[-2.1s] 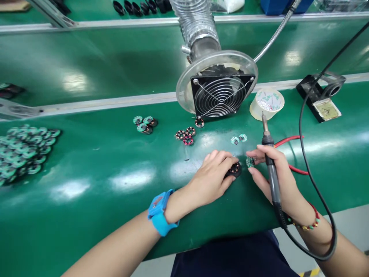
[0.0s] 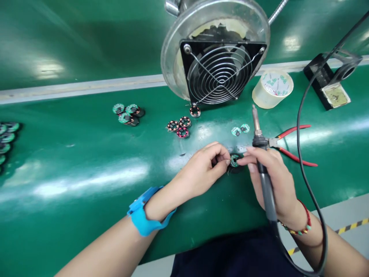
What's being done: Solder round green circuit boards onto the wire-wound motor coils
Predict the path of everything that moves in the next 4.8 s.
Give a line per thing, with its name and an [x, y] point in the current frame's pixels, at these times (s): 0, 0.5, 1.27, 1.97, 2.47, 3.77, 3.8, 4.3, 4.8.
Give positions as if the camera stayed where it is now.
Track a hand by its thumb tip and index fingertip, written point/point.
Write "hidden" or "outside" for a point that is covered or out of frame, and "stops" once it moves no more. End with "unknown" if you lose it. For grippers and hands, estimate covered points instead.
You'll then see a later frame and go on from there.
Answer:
soldering iron: [263, 169] [301, 204] [270, 184] [250, 172] [253, 172] [297, 191] [298, 191] [295, 190] [297, 181]
right hand: [250, 168]/[242, 150] [276, 200]/[275, 184] unknown

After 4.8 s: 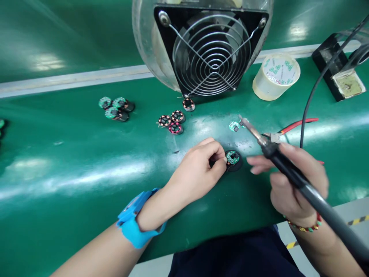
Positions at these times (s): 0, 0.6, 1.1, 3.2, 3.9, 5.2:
soldering iron: [303, 185] [250, 171] [250, 172] [300, 181] [263, 171] [264, 169]
round green circuit board: [232, 158] [232, 160] [234, 162] [234, 161] [239, 162] [191, 131]
wire-wound motor coil: [213, 161] [209, 163] [212, 163] [211, 162] [229, 162] [181, 132]
left hand: [219, 158]/[221, 166] [215, 161]/[218, 167] [226, 160]/[227, 166] [221, 158]/[223, 166] [232, 167]/[237, 159] [192, 135]/[190, 125]
right hand: [263, 169]/[269, 142] [237, 166]/[224, 151] [231, 173]/[226, 151] [267, 172]/[275, 145] [241, 170]/[239, 152] [240, 173]/[241, 154]

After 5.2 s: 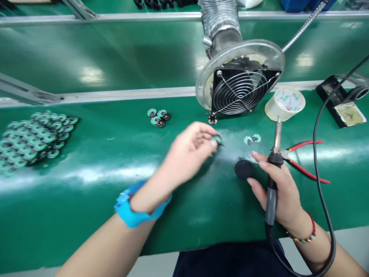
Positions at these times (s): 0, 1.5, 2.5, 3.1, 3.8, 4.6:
soldering iron: [273, 177] [272, 180] [266, 181] [264, 183] [266, 184] [286, 173]
round green circuit board: [217, 141] [168, 120] stops
wire-wound motor coil: [212, 141] [172, 124] stops
left hand: [216, 144]/[215, 136] [242, 181]/[243, 173] [244, 171]/[236, 174] [230, 170]/[233, 178] [236, 169]/[234, 177] [245, 147]/[248, 142]
right hand: [251, 180]/[255, 162] [246, 185]/[256, 161] [243, 182]/[248, 161] [243, 185]/[245, 164] [246, 183]/[245, 166] [265, 168]/[270, 150]

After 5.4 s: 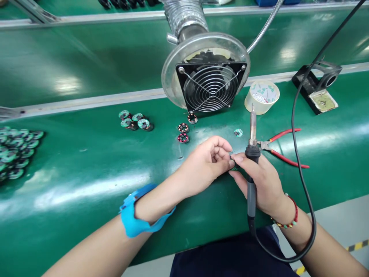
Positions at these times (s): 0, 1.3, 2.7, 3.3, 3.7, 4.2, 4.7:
soldering iron: [252, 175] [246, 170] hidden [274, 204] [251, 184] [242, 175] [244, 180]
round green circuit board: [232, 157] [227, 167] stops
left hand: [234, 159]/[229, 152] [221, 166]/[224, 170] [218, 164]/[219, 168] [218, 164]/[218, 169] [218, 165]/[219, 169] [217, 166]/[218, 171] [221, 168]/[221, 172]

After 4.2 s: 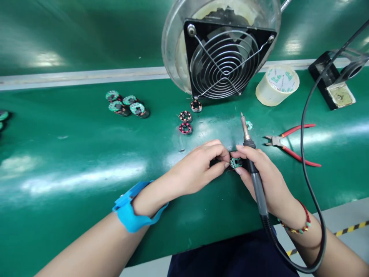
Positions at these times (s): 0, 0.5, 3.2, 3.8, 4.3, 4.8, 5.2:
soldering iron: [254, 173] [258, 179] [300, 186] [251, 172] [252, 175] [258, 185] [294, 189]
right hand: [238, 167]/[233, 149] [241, 174]/[234, 154] [268, 177]/[278, 154] [236, 168]/[231, 153] [236, 169]/[231, 153] [241, 175]/[233, 159] [266, 181]/[270, 155]

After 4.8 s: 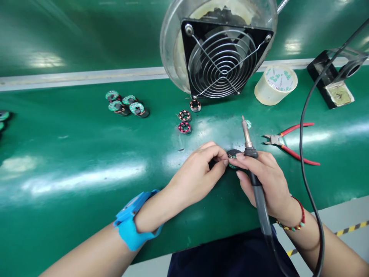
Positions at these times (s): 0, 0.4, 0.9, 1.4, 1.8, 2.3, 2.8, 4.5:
soldering iron: [257, 183] [292, 186] [299, 191] [297, 184] [250, 171] [258, 174] [273, 173] [295, 214]
wire-wound motor coil: [213, 162] [215, 162] [216, 162] [216, 162] [217, 162] [228, 164] [229, 159] [217, 153]
round green circuit board: [233, 160] [233, 161] [233, 161] [233, 161] [233, 161] [238, 163] [248, 163] [224, 155]
left hand: [224, 160]/[226, 167] [220, 160]/[223, 167] [220, 159]/[222, 167] [220, 159]/[222, 166] [221, 160]/[223, 167] [234, 170]/[240, 157] [235, 165]/[240, 156] [219, 156]/[225, 147]
right hand: [240, 173]/[232, 157] [265, 179]/[268, 152] [276, 191]/[262, 168] [271, 184]/[270, 156] [233, 168]/[231, 147] [240, 170]/[237, 153] [246, 171]/[254, 154] [275, 199]/[267, 199]

